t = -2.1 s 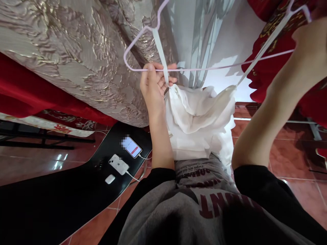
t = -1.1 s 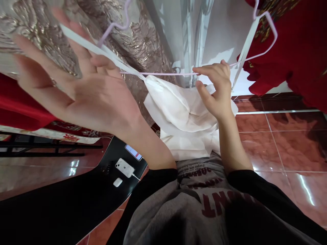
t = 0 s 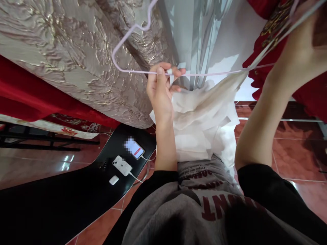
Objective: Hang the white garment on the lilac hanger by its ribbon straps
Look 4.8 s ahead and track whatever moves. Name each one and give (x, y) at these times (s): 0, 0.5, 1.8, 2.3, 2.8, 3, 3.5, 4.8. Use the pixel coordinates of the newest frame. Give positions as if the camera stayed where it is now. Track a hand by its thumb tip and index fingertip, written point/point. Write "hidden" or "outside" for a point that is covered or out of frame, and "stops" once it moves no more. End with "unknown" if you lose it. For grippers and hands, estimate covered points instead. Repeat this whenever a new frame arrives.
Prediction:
lilac clothes hanger: (212, 73) (214, 70) (200, 72) (212, 75) (216, 68) (208, 72) (200, 75) (214, 75)
white garment with ribbon straps: (202, 119) (205, 121) (197, 119) (208, 119) (201, 120) (193, 120) (194, 117) (206, 117)
left hand: (161, 67)/(169, 69) (166, 68)/(175, 68) (142, 65)/(151, 61) (148, 65)/(156, 67) (161, 69)/(169, 68) (150, 72)/(150, 71) (31, 50)/outside (169, 67)/(176, 70)

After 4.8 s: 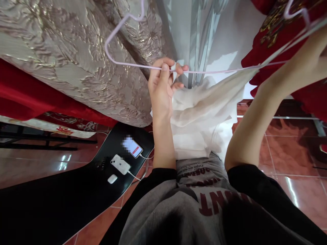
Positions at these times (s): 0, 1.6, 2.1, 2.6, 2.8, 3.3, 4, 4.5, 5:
lilac clothes hanger: (211, 72) (193, 72) (209, 70) (212, 65) (205, 69) (201, 72) (202, 72) (202, 73) (206, 75)
white garment with ribbon straps: (203, 116) (190, 118) (204, 117) (199, 119) (191, 118) (193, 115) (199, 121) (203, 119) (203, 117)
left hand: (165, 64)/(172, 67) (127, 52)/(133, 52) (143, 57)/(154, 64) (153, 64)/(160, 67) (151, 69)/(159, 75) (79, 35)/(108, 1) (162, 64)/(172, 67) (158, 62)/(167, 66) (160, 66)/(167, 67)

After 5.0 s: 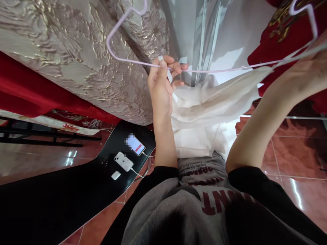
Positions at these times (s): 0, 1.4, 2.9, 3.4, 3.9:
lilac clothes hanger: (212, 71) (218, 70) (220, 66) (217, 66) (221, 65)
white garment with ribbon straps: (207, 116) (198, 119) (204, 119) (196, 117) (196, 117)
left hand: (164, 62)/(172, 63) (124, 33)/(139, 39) (148, 59)/(161, 66) (143, 78)/(120, 63) unknown
right hand: outside (217, 74)/(214, 74) unknown

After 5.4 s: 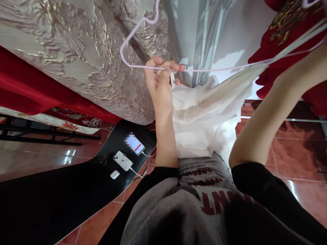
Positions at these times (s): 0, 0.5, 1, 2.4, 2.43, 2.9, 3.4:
lilac clothes hanger: (219, 69) (221, 64) (224, 68) (209, 71) (208, 70) (218, 71) (223, 60)
white garment with ribbon straps: (207, 116) (202, 118) (197, 118) (198, 119) (197, 119) (208, 117) (201, 119)
left hand: (166, 69)/(160, 64) (170, 69)/(165, 64) (124, 73)/(120, 62) (137, 55)/(139, 57) (141, 58)/(147, 60) (149, 58)/(159, 65) (163, 64)/(174, 73)

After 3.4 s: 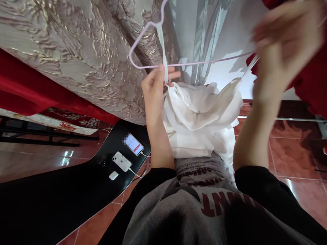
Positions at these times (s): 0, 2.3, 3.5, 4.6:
lilac clothes hanger: (222, 60) (220, 67) (210, 71) (222, 65)
left hand: (162, 64)/(173, 73) (164, 64)/(158, 64) (120, 40)/(117, 36) (156, 62)/(161, 65)
right hand: (236, 53)/(235, 41) (321, 61)/(306, 57) (221, 73)/(229, 49) (286, 19)/(286, 9)

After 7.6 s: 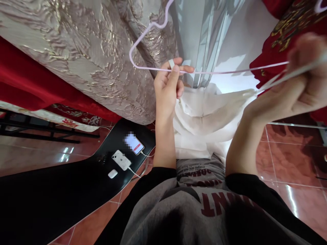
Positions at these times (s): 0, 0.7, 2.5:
lilac clothes hanger: (227, 72) (221, 74) (228, 61)
white garment with ribbon straps: (205, 121) (195, 118) (203, 120)
left hand: (175, 64)/(184, 63) (148, 65)/(123, 39) (166, 67)/(167, 62)
right hand: (300, 53)/(301, 44) (226, 73)/(239, 45) (306, 19)/(267, 38)

